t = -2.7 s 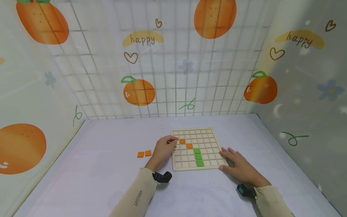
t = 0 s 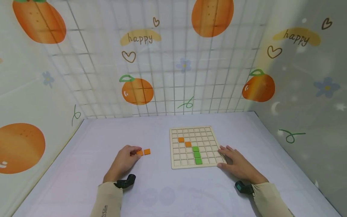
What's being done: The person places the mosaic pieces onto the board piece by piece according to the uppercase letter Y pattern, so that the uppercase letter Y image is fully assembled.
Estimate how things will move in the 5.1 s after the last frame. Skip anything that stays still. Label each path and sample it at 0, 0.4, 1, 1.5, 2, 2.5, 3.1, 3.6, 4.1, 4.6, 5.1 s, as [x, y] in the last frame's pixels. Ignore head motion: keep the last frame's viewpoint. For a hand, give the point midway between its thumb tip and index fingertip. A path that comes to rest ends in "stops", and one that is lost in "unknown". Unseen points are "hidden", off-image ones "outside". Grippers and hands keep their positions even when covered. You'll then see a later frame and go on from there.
orange square mosaic tile: [140, 153] [139, 152] [139, 145] [143, 145] [146, 145] [150, 146] [156, 148] [167, 146] [180, 148] [189, 143] [197, 141]
left hand: [139, 153] [139, 151] [139, 145] [142, 145] [146, 145] [149, 144] [156, 146] [167, 145] [180, 147] [189, 143] [197, 141]

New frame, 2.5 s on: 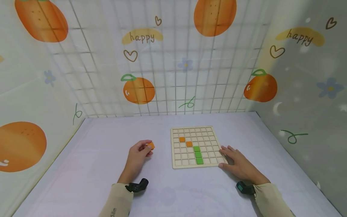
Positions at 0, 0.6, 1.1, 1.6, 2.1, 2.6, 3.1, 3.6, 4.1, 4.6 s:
orange square mosaic tile: [151, 146] [158, 147] [169, 145] [181, 148] [190, 143] [199, 141] [199, 142] [201, 142] stops
left hand: [150, 144] [157, 145] [168, 145] [181, 147] [190, 142] [198, 141] stops

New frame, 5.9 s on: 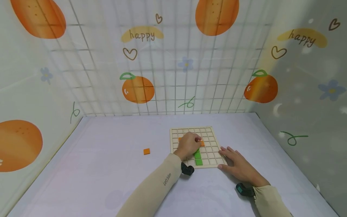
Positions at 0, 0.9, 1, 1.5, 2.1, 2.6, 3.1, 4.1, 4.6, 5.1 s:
left hand: [200, 142] [200, 143] [199, 143] [200, 143] [201, 143] [199, 141] [194, 139] [169, 145] [149, 142] [142, 146]

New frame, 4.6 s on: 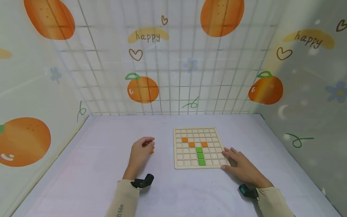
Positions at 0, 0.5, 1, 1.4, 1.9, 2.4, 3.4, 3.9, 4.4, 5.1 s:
orange square mosaic tile: [152, 151] [152, 151] [151, 150] [151, 150] [151, 149] [149, 146] [174, 138] [187, 135] [192, 138] [199, 139]
left hand: [153, 141] [146, 145] [147, 148] [147, 150] [148, 149] [147, 144] [174, 137] [186, 134] [191, 138] [197, 137]

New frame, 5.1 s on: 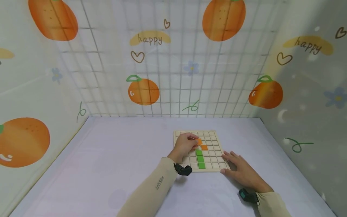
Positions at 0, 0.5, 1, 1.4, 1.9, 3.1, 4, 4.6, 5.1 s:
orange square mosaic tile: [199, 142] [203, 142] [207, 142] stops
left hand: [197, 140] [201, 141] [205, 139] [206, 139] [207, 140] [205, 141] [203, 140] [195, 139] [183, 139]

